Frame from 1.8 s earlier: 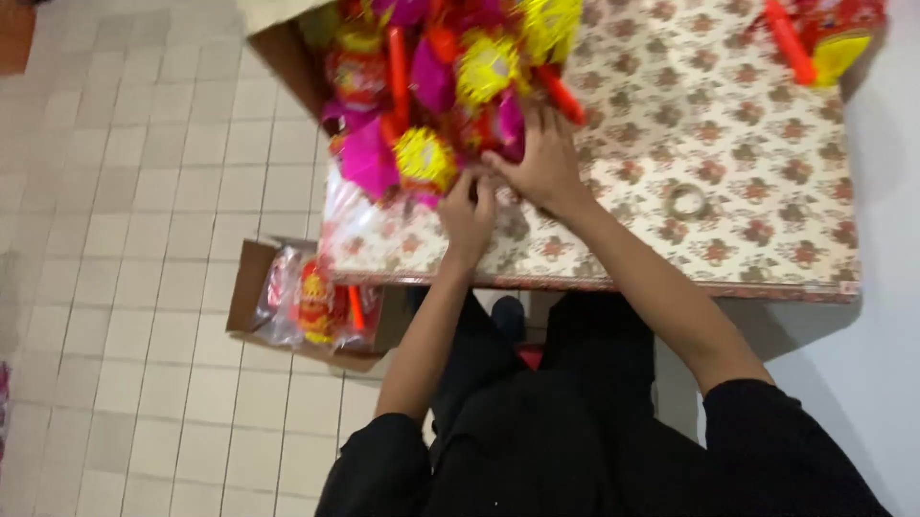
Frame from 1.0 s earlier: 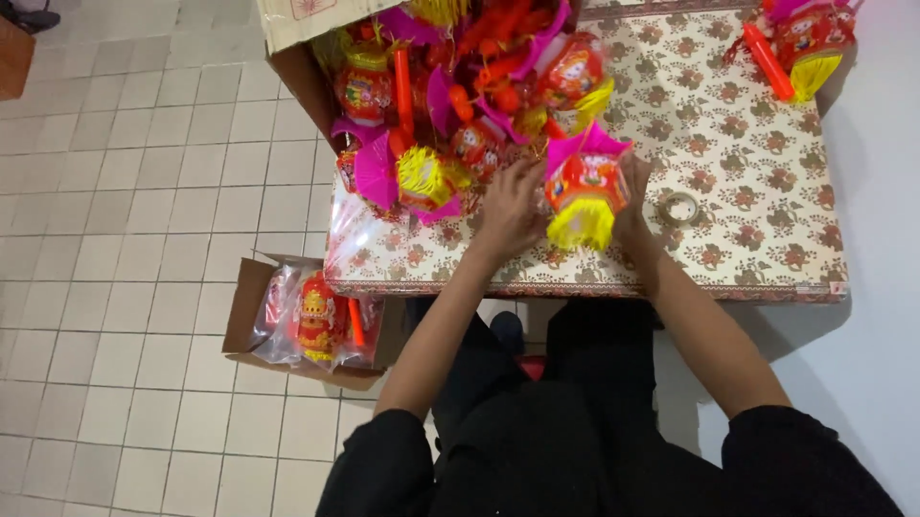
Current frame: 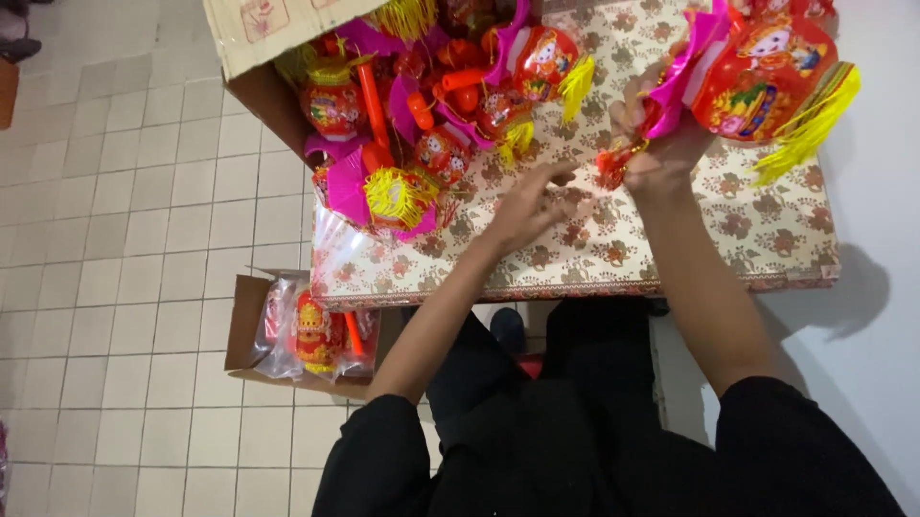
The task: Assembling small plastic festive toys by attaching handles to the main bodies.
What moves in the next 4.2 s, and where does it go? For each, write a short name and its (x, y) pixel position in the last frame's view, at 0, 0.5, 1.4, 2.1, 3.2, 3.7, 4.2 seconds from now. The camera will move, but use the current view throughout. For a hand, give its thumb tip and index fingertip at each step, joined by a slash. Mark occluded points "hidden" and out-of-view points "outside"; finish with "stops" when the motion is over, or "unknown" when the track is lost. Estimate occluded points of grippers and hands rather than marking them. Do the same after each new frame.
red toy lantern with pink top and yellow tassel: (758, 82) (722, 76) (557, 192) (555, 178) (564, 174) (560, 182) (566, 195)
orange-red plastic tube handle: (609, 169) (592, 205) (510, 173) (513, 164) (533, 163) stops
left hand: (576, 204)/(581, 165) (573, 204)/(583, 174) (526, 178)/(513, 168) (516, 170)/(507, 170) (532, 175)/(528, 150) (522, 164)/(524, 147) (522, 165)/(529, 154)
right hand: (723, 81)/(672, 45) (684, 80)/(648, 43) (584, 158)/(562, 156) (586, 148)/(579, 139) (582, 151)/(567, 140) (553, 159)/(553, 139) (536, 174)/(540, 154)

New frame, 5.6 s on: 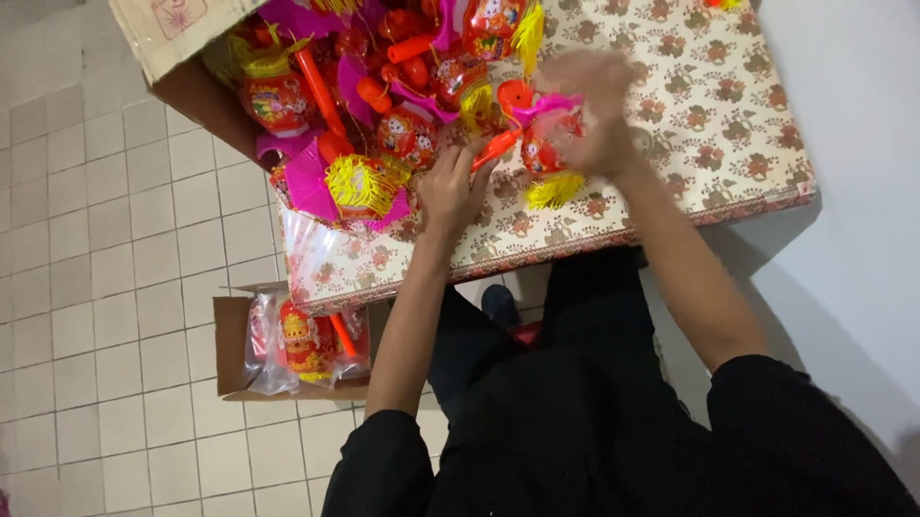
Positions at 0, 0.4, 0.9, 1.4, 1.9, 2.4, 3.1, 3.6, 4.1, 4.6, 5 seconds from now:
red toy lantern with pink top and yellow tassel: (549, 146) (549, 146) (549, 146) (549, 146) (549, 146) (539, 154) (538, 146) (540, 144) (546, 137) (570, 127) (572, 120)
orange-red plastic tube handle: (496, 148) (489, 143) (488, 149) (487, 153) (485, 145) (475, 149) (475, 150) (477, 151) (481, 144) stops
red toy lantern with pink top, yellow tassel and handle: (723, 3) outside outside outside outside stops
left hand: (497, 157)/(484, 146) (488, 152)/(477, 140) (489, 160)/(480, 147) (489, 160)/(479, 153) (485, 152)/(475, 139) (481, 151)/(472, 140) (473, 157)/(468, 147) (476, 159)/(468, 146) (479, 155)/(470, 145) (491, 157)/(485, 140) (483, 155)/(479, 139)
right hand: (549, 104)/(542, 76) outside outside outside (558, 71)/(552, 78) (484, 158)/(486, 122) (487, 153)/(480, 136) (488, 153)/(474, 137) (495, 152)/(497, 139) (511, 146)/(503, 133) (509, 144)/(498, 134)

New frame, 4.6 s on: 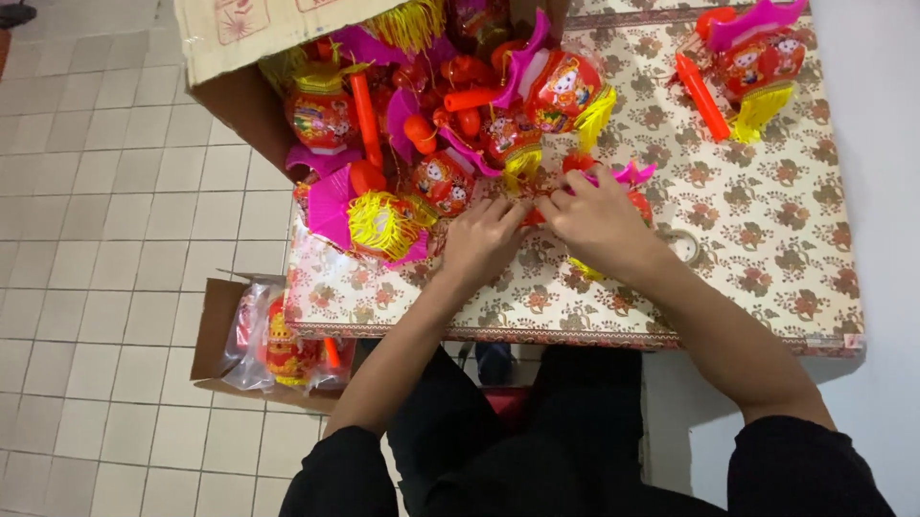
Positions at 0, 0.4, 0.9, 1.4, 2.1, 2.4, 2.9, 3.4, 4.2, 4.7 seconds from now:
right hand: (555, 221)/(550, 207) (554, 219)/(544, 206) (552, 221)/(540, 205) (552, 217)/(548, 204) (554, 212)/(550, 201) (544, 215)/(548, 204) (544, 218)/(541, 211) (551, 215)/(537, 202) (546, 198)/(539, 192) (546, 214)/(539, 197)

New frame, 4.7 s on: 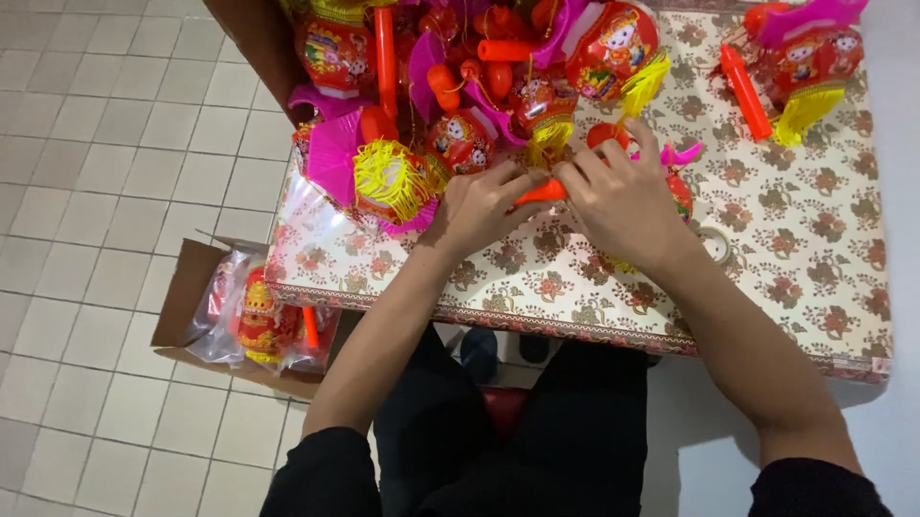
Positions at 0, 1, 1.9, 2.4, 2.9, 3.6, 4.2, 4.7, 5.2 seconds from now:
red toy lantern with pink top and yellow tassel: (667, 198) (673, 210) (664, 222) (664, 224) (671, 217) (673, 208) stops
orange-red plastic tube handle: (539, 192) (551, 197) (542, 211) (537, 211) (540, 205) (543, 199) stops
left hand: (551, 204)/(543, 182) (550, 192)/(542, 191) (538, 207)/(524, 210) (535, 210)/(518, 215) (545, 217)/(534, 197) (543, 209)/(545, 183) (545, 212)/(540, 191) stops
right hand: (569, 195)/(565, 174) (567, 194)/(566, 189) (560, 214)/(555, 204) (566, 216)/(555, 204) (571, 216)/(569, 196) (564, 211)/(568, 187) stops

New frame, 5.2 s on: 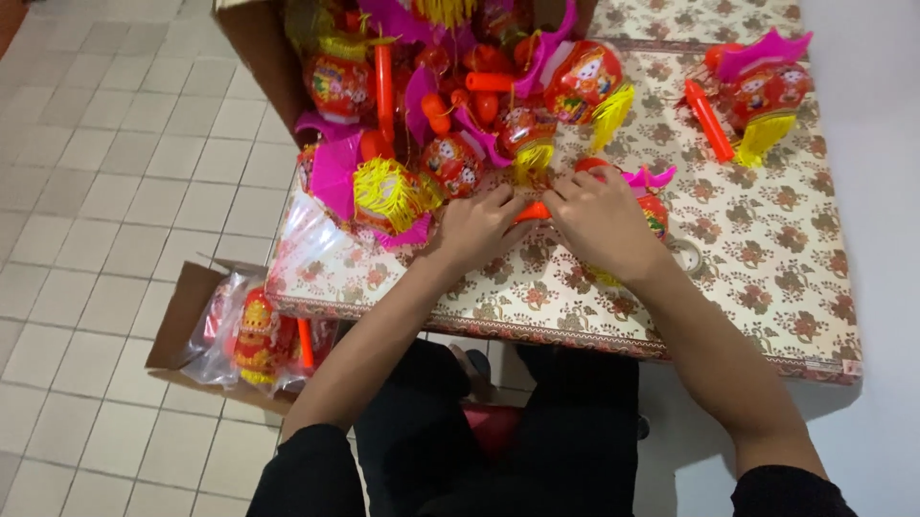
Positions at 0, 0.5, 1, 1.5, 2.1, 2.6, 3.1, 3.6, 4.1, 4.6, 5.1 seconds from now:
red toy lantern with pink top and yellow tassel: (644, 218) (638, 213) (636, 212) (639, 208) (659, 204) (664, 200) (653, 206) (626, 209) stops
orange-red plastic tube handle: (532, 213) (533, 209) (544, 199) (543, 177) (534, 188) (529, 175) (521, 166) (532, 173) (577, 174) (525, 214) (575, 173)
left hand: (537, 219)/(525, 205) (537, 221)/(530, 201) (537, 214)/(544, 184) (545, 188)/(542, 173) (545, 197)/(547, 178) (536, 187)/(544, 166) (517, 173)/(539, 143) (535, 180)/(528, 149) (544, 202)/(534, 173) (479, 161)/(507, 145) (540, 185)/(557, 176)
right hand: (550, 226)/(552, 202) (552, 220)/(553, 200) (559, 210)/(560, 192) (590, 190)/(596, 176) (568, 208)/(571, 184) (568, 188)/(571, 180) (571, 199)/(571, 192) (546, 187)/(558, 166) (589, 175)/(613, 138) (520, 218)/(516, 200) (596, 167)/(606, 157)

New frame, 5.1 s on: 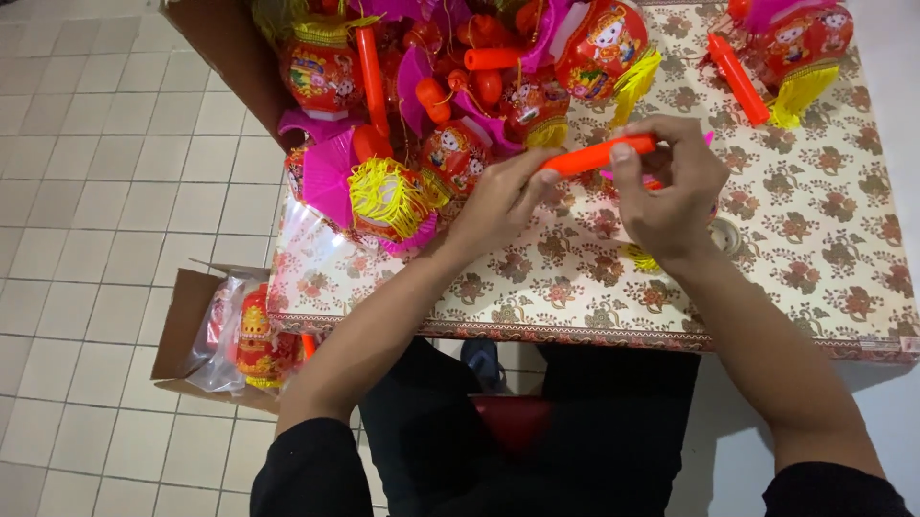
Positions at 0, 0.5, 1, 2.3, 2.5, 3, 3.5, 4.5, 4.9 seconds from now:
orange-red plastic tube handle: (597, 157) (591, 158) (542, 165) (564, 161) (556, 169) (541, 166) (545, 176) (570, 141) (549, 160)
left hand: (557, 174)/(575, 161) (540, 165)/(568, 170) (540, 169)/(540, 117) (530, 158)/(505, 125) (528, 163)/(532, 160) (539, 169)/(499, 149) (561, 192)/(553, 164) (542, 153)/(534, 117) (498, 134)/(507, 99)
right hand: (622, 149)/(632, 136) (614, 148)/(600, 133) (550, 196)/(578, 181) (585, 180)/(587, 159) (559, 184)/(564, 166) (552, 193)/(558, 167) (559, 199)/(557, 176) (619, 139)/(636, 137) (572, 199)/(597, 196)

